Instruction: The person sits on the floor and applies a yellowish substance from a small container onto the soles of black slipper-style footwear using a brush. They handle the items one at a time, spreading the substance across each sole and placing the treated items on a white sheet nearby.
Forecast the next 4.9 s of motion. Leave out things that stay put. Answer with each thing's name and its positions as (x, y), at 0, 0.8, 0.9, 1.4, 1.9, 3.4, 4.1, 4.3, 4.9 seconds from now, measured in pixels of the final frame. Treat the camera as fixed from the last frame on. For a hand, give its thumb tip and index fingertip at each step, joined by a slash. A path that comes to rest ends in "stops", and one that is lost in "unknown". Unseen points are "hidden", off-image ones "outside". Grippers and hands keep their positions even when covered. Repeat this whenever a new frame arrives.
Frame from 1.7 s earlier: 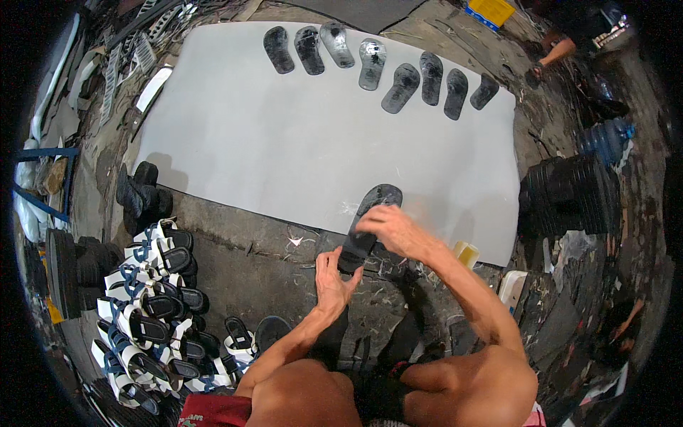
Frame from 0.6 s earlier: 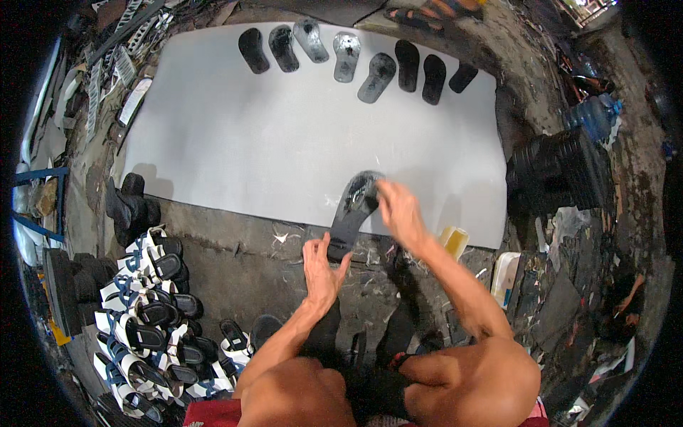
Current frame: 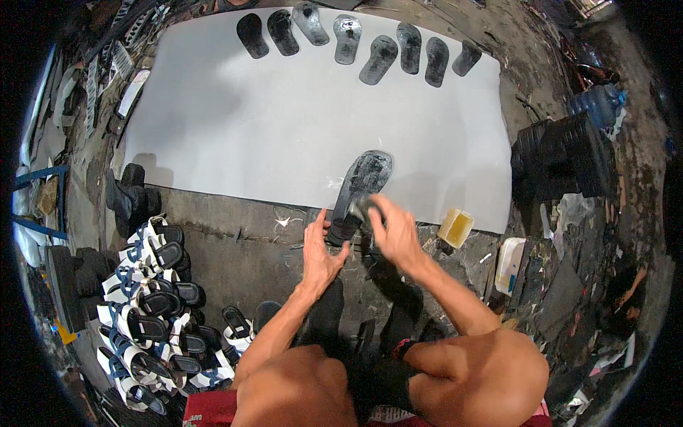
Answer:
black slipper sole: (360, 192) (360, 187) (360, 187) (365, 184) (386, 139) (477, 71) stops
black slipper sole: hidden hidden hidden hidden (365, 194) (347, 200) (357, 200) (357, 201) (360, 205)
flat black glue brush: (364, 208) (361, 215) (361, 216) (466, 235) (468, 250) (458, 230) (427, 195) (376, 181) (363, 176)
left hand: (344, 243)/(325, 209) (307, 238)/(294, 217) (311, 234)/(296, 213) (350, 222)/(326, 196) (377, 133)/(343, 147) (345, 243)/(322, 221) (360, 244)/(334, 220) (355, 248)/(338, 222) (359, 248)/(344, 222)
right hand: (374, 211)/(372, 196) (347, 242)/(335, 227) (374, 219)/(373, 202) (463, 248)/(471, 232) (465, 256)/(471, 245) (458, 232)/(463, 229) (439, 195)/(429, 197) (377, 180)/(383, 183) (374, 173)/(363, 169)

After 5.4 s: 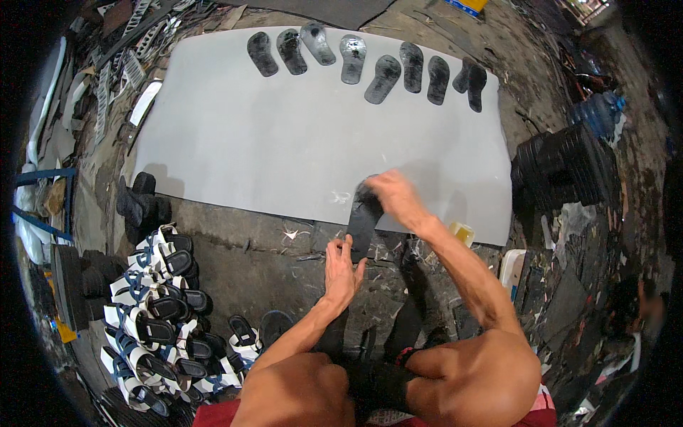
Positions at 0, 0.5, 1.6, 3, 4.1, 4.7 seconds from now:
black slipper sole: (364, 216) (366, 209) (368, 202) (357, 195) (231, 55) (231, 55)
flat black glue brush: (365, 188) (374, 187) hidden (483, 257) (477, 254) (473, 241)
left hand: (364, 262)/(350, 236) (355, 257)/(348, 231) (341, 256)/(337, 235) (332, 224)/(321, 238) (295, 183)/(277, 170) (304, 268)/(298, 273)
right hand: (380, 192)/(373, 181) (381, 192)/(378, 181) (368, 220)/(358, 207) (485, 262)/(490, 249) (480, 258)/(485, 250) (477, 242)/(483, 235)

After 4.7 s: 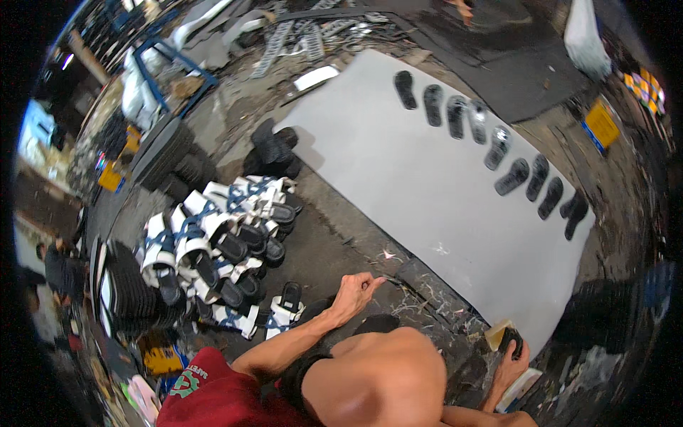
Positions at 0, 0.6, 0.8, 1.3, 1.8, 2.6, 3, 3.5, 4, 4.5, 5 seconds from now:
flat black glue brush: (511, 342) (514, 340) (513, 345) (503, 359) (508, 350) (497, 353) (521, 335) (497, 339) (491, 331) (480, 317) (522, 330)
small tub of yellow glue: (498, 335) (498, 335) (498, 335) (498, 335) (498, 335) (498, 335) (512, 319) (516, 312) stops
black treaded soles: (267, 142) (267, 142) (277, 146) (259, 149) (259, 120) (356, 226) (352, 225) (350, 226) (356, 228) stops
left hand: (380, 285)/(372, 286) (295, 188)/(305, 209) (281, 158)/(265, 172) (253, 137)/(257, 142) (249, 113)/(257, 114) (333, 242)/(339, 243) (330, 240)/(337, 242) (329, 247)/(332, 246) (334, 253)/(337, 248) stops
right hand: (514, 343)/(520, 341) (514, 340)/(520, 336) (515, 344)/(522, 344) (501, 355)/(504, 354) (511, 351)/(513, 349) (501, 360)/(494, 351) (525, 341)/(518, 336) (499, 340)/(505, 339) (490, 331)/(496, 329) (480, 316)/(485, 313) (528, 332)/(527, 329)

